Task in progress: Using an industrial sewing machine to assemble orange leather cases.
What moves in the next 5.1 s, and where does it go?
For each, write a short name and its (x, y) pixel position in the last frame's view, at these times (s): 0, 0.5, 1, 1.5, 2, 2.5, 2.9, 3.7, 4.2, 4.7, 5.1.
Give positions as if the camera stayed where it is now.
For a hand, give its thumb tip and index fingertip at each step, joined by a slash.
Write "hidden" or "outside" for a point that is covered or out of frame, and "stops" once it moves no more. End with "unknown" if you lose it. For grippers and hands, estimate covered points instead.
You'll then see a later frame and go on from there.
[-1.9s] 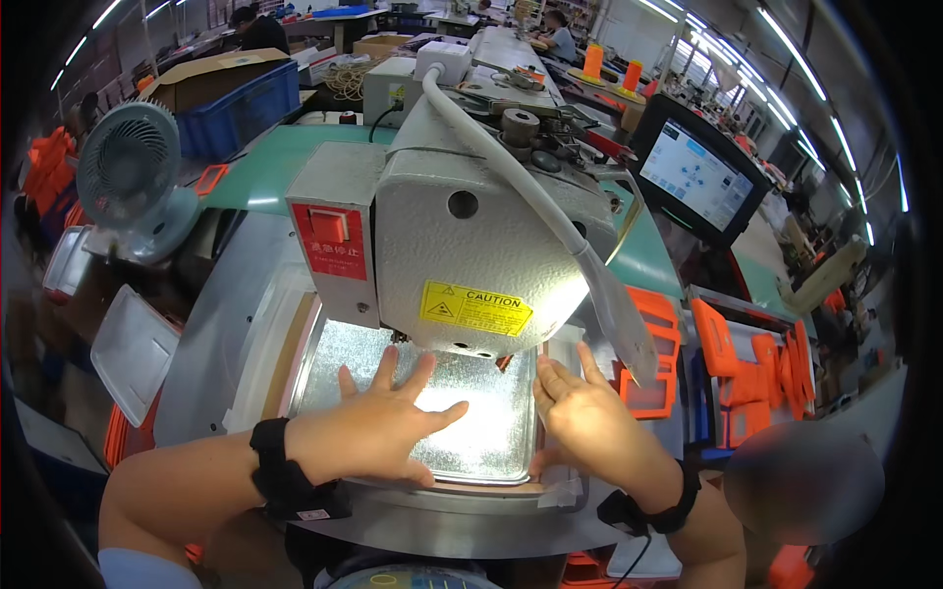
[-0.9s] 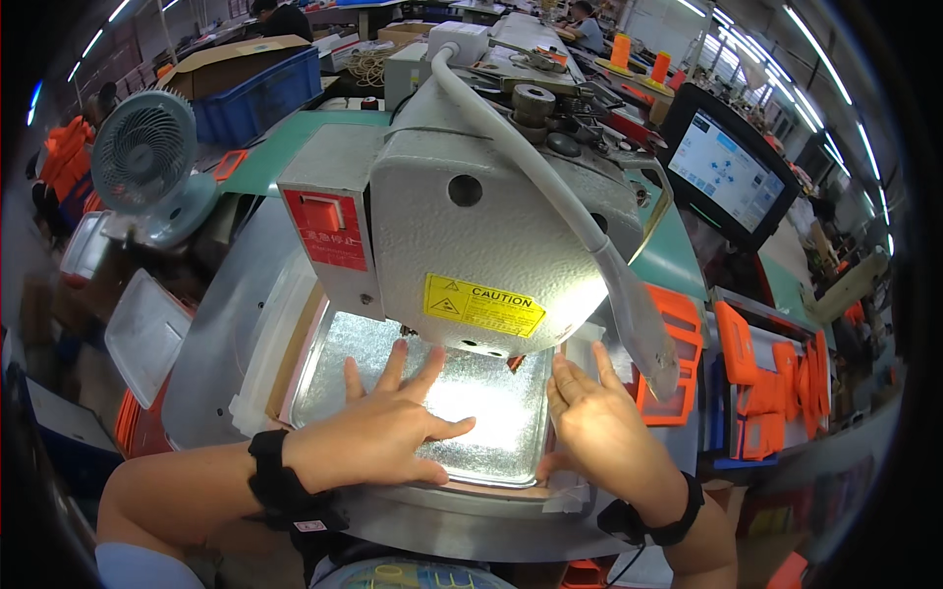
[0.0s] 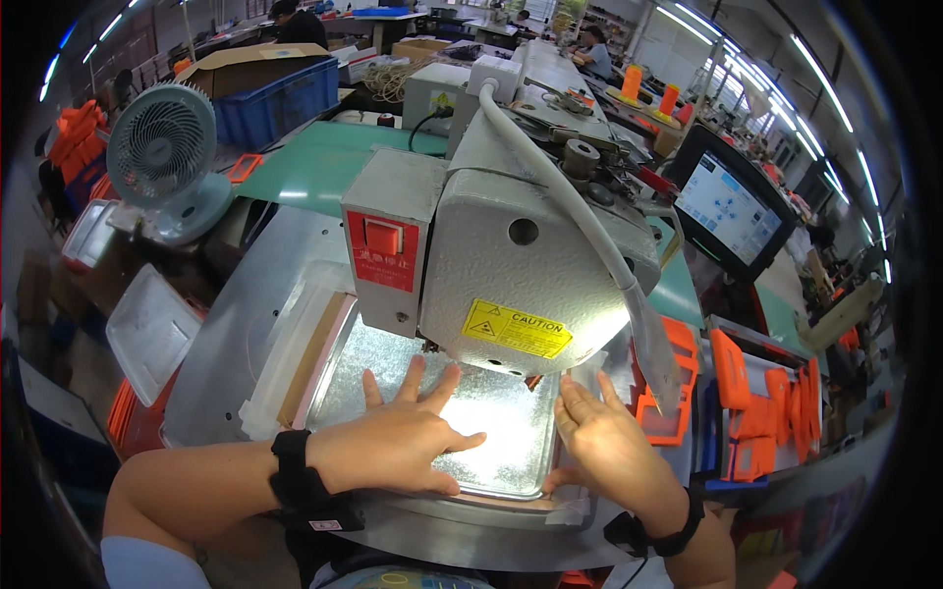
orange case shell with silver lining: (435, 408) (430, 407) (429, 405) (404, 399) (392, 378) (403, 360) (430, 376) (459, 391) (454, 359) (439, 405) (411, 394)
left hand: (454, 492)/(478, 440) (444, 494)/(472, 438) (455, 494)/(478, 441) (424, 488)/(448, 436) (403, 468)/(432, 418) (410, 426)/(428, 380) (422, 397)/(413, 361) (472, 410)/(468, 375) (470, 397)/(468, 346) (398, 409)/(391, 354) (299, 367)/(307, 333)
right hand: (549, 485)/(562, 405) (541, 485)/(557, 403) (548, 486)/(562, 404) (518, 480)/(538, 399) (501, 472)/(523, 397) (503, 433)/(513, 383) (527, 384)/(517, 350) (557, 364)/(563, 364) (549, 402)/(557, 312) (534, 475)/(561, 418) (521, 461)/(533, 419)

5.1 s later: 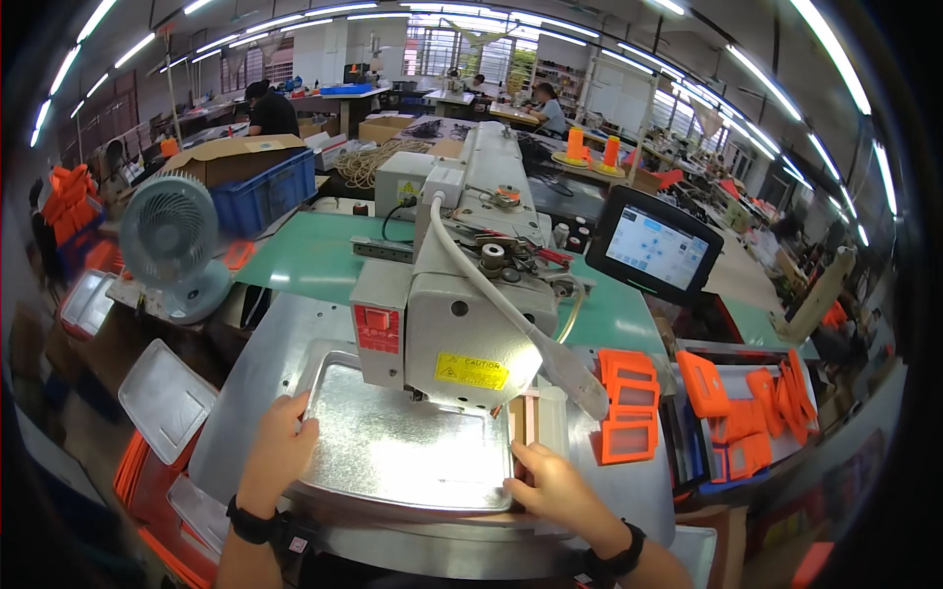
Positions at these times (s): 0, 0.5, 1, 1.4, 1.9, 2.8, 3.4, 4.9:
orange case shell with silver lining: (405, 440) (327, 420) (190, 449) (284, 367) (320, 382) (210, 389) (136, 498) (137, 503)
left hand: (310, 425)/(314, 397) (322, 485)/(305, 443) (195, 500)/(191, 479) (253, 429)/(246, 408) (292, 437)/(287, 430) (194, 438)/(196, 424) (164, 466)/(173, 436) (129, 520)/(122, 516)
right hand: (506, 487)/(512, 452) (439, 482)/(429, 446) (403, 518)/(384, 498) (515, 405)/(515, 412) (522, 400)/(527, 409) (451, 493)/(450, 488) (460, 479)/(463, 486) (469, 477)/(472, 481)

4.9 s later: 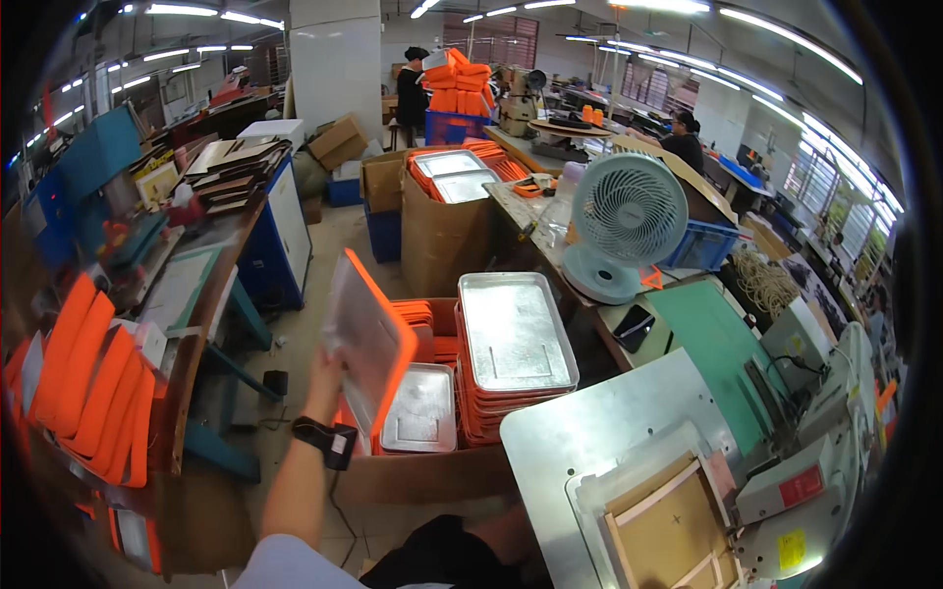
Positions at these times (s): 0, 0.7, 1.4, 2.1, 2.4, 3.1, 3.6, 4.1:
orange case shell with silver lining: (368, 350) (339, 402) hidden hidden hidden hidden hidden hidden
left hand: (342, 352)/(336, 340) (389, 394)/(379, 366) (550, 565)/(588, 554) (688, 488)/(683, 502) (701, 480)/(698, 484) outside (650, 584)/(677, 571) (653, 585)/(689, 571)

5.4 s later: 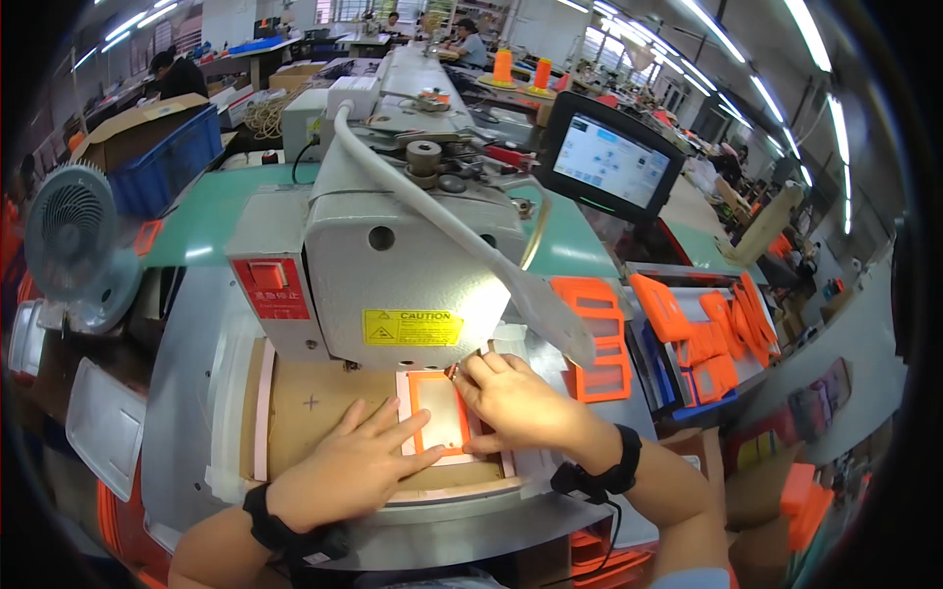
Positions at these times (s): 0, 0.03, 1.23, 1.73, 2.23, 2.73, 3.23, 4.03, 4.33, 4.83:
orange case shell with silver lining: hidden hidden (728, 489) (636, 563) (401, 464) (375, 404) (380, 416) (383, 416) (384, 418) (388, 411)
left hand: (398, 475)/(442, 452) (396, 476)/(442, 452) (373, 449)/(404, 427) (463, 584)/(484, 490) (289, 519)/(290, 517) (279, 471)/(295, 454) (299, 487)/(314, 477) (355, 464)/(356, 418) (384, 457)/(401, 384) (388, 504)/(407, 421)
right hand: (471, 444)/(462, 384) (470, 441)/(459, 381) (742, 515)/(741, 515) (729, 528)/(732, 518) (554, 476)/(544, 464) (522, 443)/(500, 425) (513, 469)/(494, 443) (493, 484)/(488, 447) (491, 486)/(487, 449) (490, 486)/(481, 451)

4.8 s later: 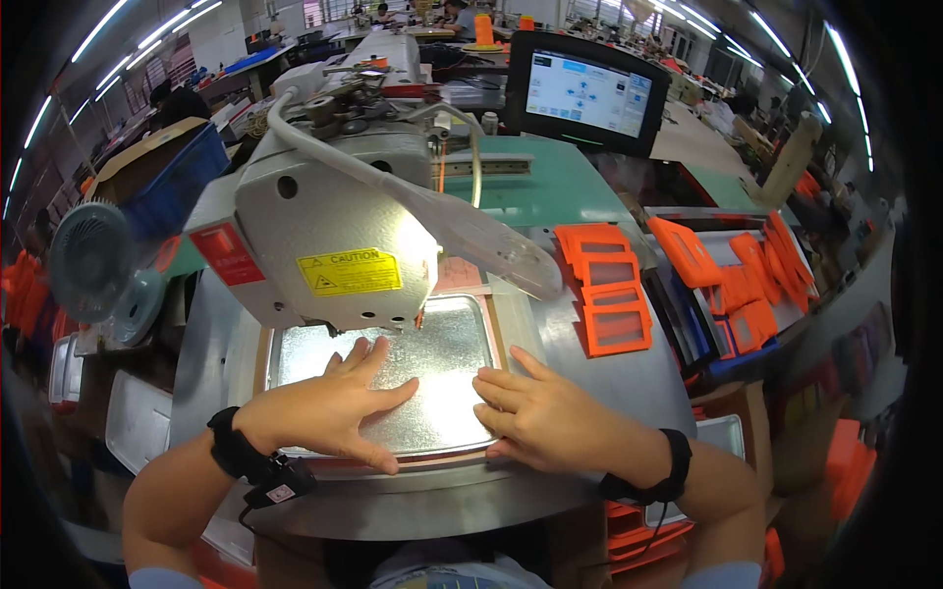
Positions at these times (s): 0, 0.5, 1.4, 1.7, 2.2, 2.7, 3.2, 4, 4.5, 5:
orange case shell with silver lining: (386, 378) (394, 377) (381, 387) (384, 392) (380, 388) (380, 385) (373, 386) (357, 394) (333, 386) (336, 361)
left hand: (390, 474)/(410, 388) (385, 474)/(403, 387) (407, 471)/(426, 401) (408, 471)/(427, 407) (407, 471)/(431, 415) (405, 466)/(432, 408) (402, 468)/(427, 413) (388, 471)/(411, 419) (355, 466)/(383, 416) (351, 425)/(376, 379)
right hand: (496, 452)/(484, 415) (488, 396)/(476, 324) (511, 432)/(488, 336) (513, 437)/(496, 344) (510, 444)/(492, 329) (512, 440)/(491, 323) (509, 445)/(487, 329) (491, 448)/(476, 337) (458, 448)/(448, 336) (443, 412)/(448, 335)

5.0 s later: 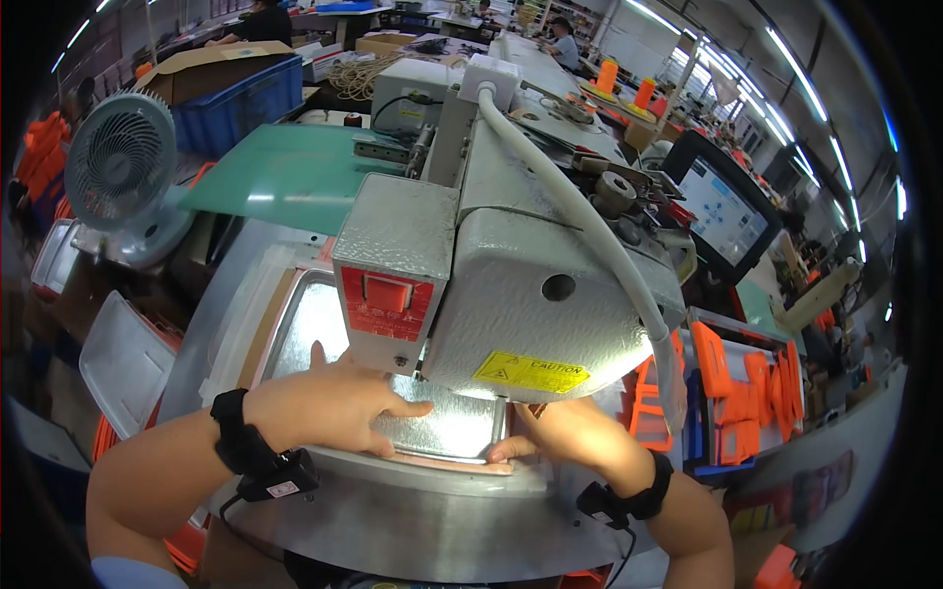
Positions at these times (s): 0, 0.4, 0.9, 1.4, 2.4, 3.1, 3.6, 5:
orange case shell with silver lining: (386, 383) (419, 399) (458, 410) (457, 410) (430, 414) (366, 412) (334, 387) (247, 355)
left hand: (388, 456)/(423, 413) (397, 428)/(397, 380) (417, 416)/(405, 371) (443, 423)/(434, 386) (323, 408)/(317, 356) (245, 452)/(232, 384) (266, 465)/(241, 410) (252, 430)/(246, 407)
right hand: (488, 467)/(506, 388) (507, 413)/(497, 359) (547, 403)/(515, 343) (538, 416)/(524, 353) (527, 469)/(552, 438) (470, 449)/(490, 423) (437, 441)/(454, 420) (526, 381)/(526, 383)

